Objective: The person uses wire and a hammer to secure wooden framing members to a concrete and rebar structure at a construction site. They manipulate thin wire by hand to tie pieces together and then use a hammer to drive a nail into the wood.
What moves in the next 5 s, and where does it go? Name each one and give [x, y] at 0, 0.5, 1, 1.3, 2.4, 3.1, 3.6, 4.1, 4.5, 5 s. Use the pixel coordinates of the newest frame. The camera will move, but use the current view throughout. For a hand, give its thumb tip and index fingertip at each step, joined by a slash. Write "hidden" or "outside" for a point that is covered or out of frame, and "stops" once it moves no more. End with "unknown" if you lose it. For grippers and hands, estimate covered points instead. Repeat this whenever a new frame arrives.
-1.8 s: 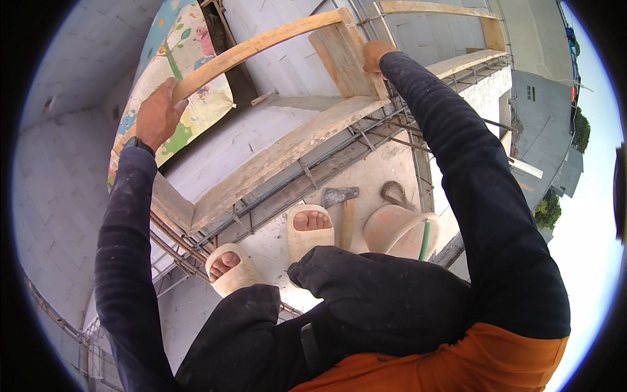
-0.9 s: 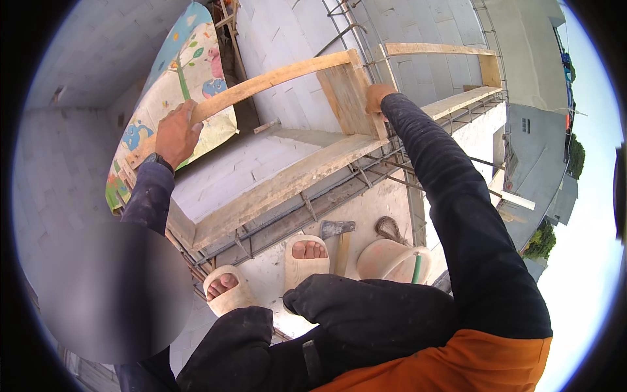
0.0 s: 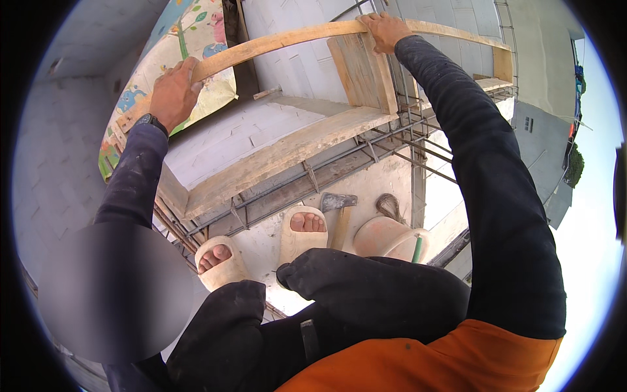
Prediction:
right hand: [377, 50]/[359, 18] [383, 43]/[369, 20] [390, 111]/[401, 115] [390, 108]/[402, 110] [388, 110]/[396, 104] [389, 108]/[396, 110] [390, 108]/[397, 106] [405, 100]/[406, 99] [399, 98]/[402, 101] [403, 110]/[404, 108]

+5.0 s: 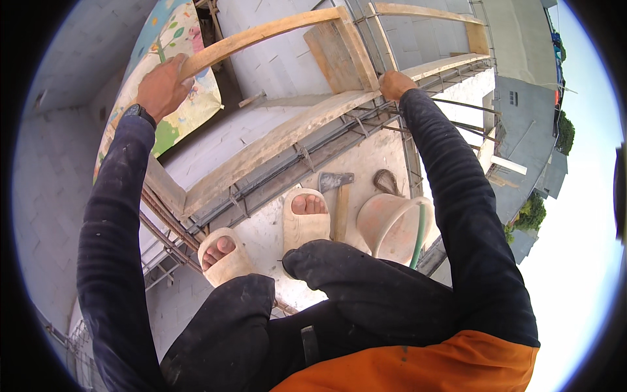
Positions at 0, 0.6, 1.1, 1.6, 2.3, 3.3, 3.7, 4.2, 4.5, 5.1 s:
wooden brace frame with end boards: [235, 42] [232, 44] [229, 48] [233, 46] [215, 53] stops
left hand: [188, 79]/[183, 56] [185, 78]/[182, 58] [187, 71]/[184, 65] [186, 82]/[183, 68] [101, 221]/[96, 219] [188, 231]/[163, 220] [187, 234]/[165, 224] [187, 237]/[163, 220] stops
right hand: [383, 87]/[384, 85] [386, 93]/[387, 91] [383, 95]/[387, 95] [376, 96]/[385, 92] [283, 144]/[284, 120] [266, 160]/[266, 141] [262, 164]/[263, 143] [258, 169]/[264, 145] stops

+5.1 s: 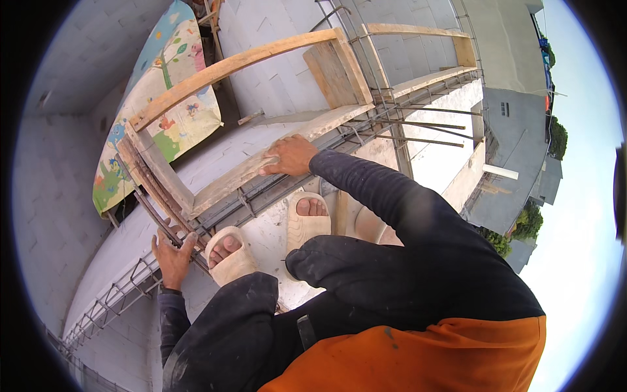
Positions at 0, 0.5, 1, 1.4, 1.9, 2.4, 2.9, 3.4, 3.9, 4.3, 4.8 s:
thin tie wire: hidden hidden hidden hidden [123, 195] [132, 132] [109, 148] [119, 131] [109, 142] [119, 133] [127, 170]
left hand: [191, 237]/[170, 220] [195, 237]/[174, 225] [196, 238]/[178, 227] [158, 216]/[121, 194] [127, 199]/[125, 186] [139, 133]/[141, 138] [89, 145]/[94, 145] [132, 139]/[136, 139] [119, 146]/[123, 149] [134, 137]/[132, 142] [135, 161]/[133, 165]
right hand: [263, 175]/[269, 154] [264, 172]/[268, 155] [264, 172]/[267, 155] [266, 173]/[269, 156] [244, 195]/[248, 166] [242, 197]/[246, 169] [240, 197]/[243, 171] [244, 195]/[247, 169] [201, 133]/[195, 104] [204, 94]/[197, 72] [205, 90]/[201, 74]

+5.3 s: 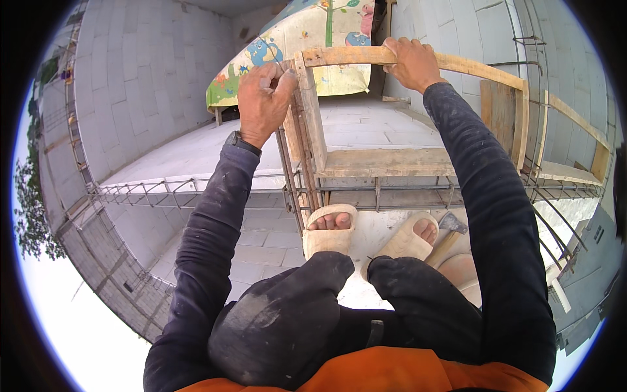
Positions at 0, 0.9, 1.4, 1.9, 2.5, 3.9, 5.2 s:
wooden brace frame with end boards: [421, 58] [420, 57] [418, 58] [421, 57] [427, 32] [428, 37] hidden
thin tie wire: [277, 67] [247, 51] [298, 34] [291, 25] outside [148, 75] hidden
left hand: [293, 73]/[284, 81] [263, 57]/[260, 69] [308, 47]/[305, 48] [296, 33]/[289, 38] [273, 0]/outside [188, 43]/[192, 36] [172, 142]/[172, 140]
right hand: [388, 64]/[390, 46] [386, 61]/[388, 43] [384, 64]/[386, 47] [388, 62]/[389, 45] [388, 29]/[375, 12] [406, 43]/[415, 17] unknown

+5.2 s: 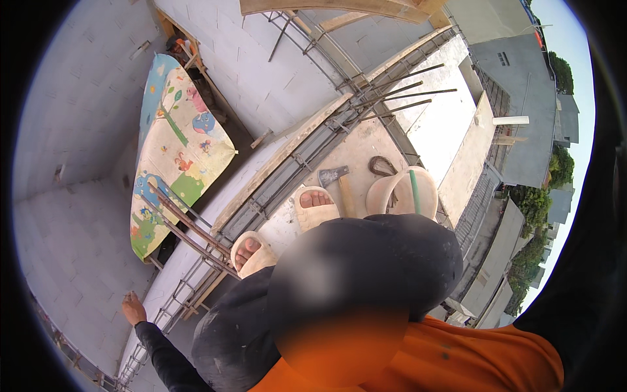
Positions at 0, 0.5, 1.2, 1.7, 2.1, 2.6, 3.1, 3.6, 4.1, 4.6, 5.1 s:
wooden brace frame with end boards: hidden hidden [513, 124] [465, 106] [463, 99] [455, 116] stops
left hand: [128, 292]/[128, 292] [128, 267]/[126, 266] [99, 243]/[98, 244] [75, 239]/[74, 240] [102, 284]/[101, 283] [175, 293]/[172, 288] [202, 243]/[178, 226] [215, 221]/[214, 229] [215, 223]/[214, 223] stops

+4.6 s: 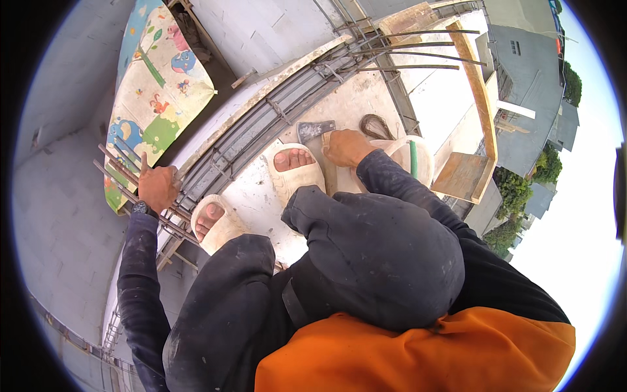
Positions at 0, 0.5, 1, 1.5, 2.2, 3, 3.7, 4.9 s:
hatchet-style hammer with wooden handle: [327, 154] [328, 155] [334, 146] [262, 129] [220, 160] [215, 161] [202, 170] [193, 120]
left hand: [178, 182]/[174, 179] [176, 185]/[173, 179] [178, 185]/[174, 181] [181, 182]/[174, 181] [172, 183]/[173, 185] [171, 180]/[173, 183] [178, 182]/[173, 184] [169, 231]/[154, 219]
right hand: [328, 152]/[338, 149] [323, 158]/[339, 136] [322, 141]/[327, 139] [290, 141]/[288, 110] [270, 135]/[249, 116] [262, 147]/[254, 113] [249, 154]/[241, 121] [207, 112]/[225, 94]

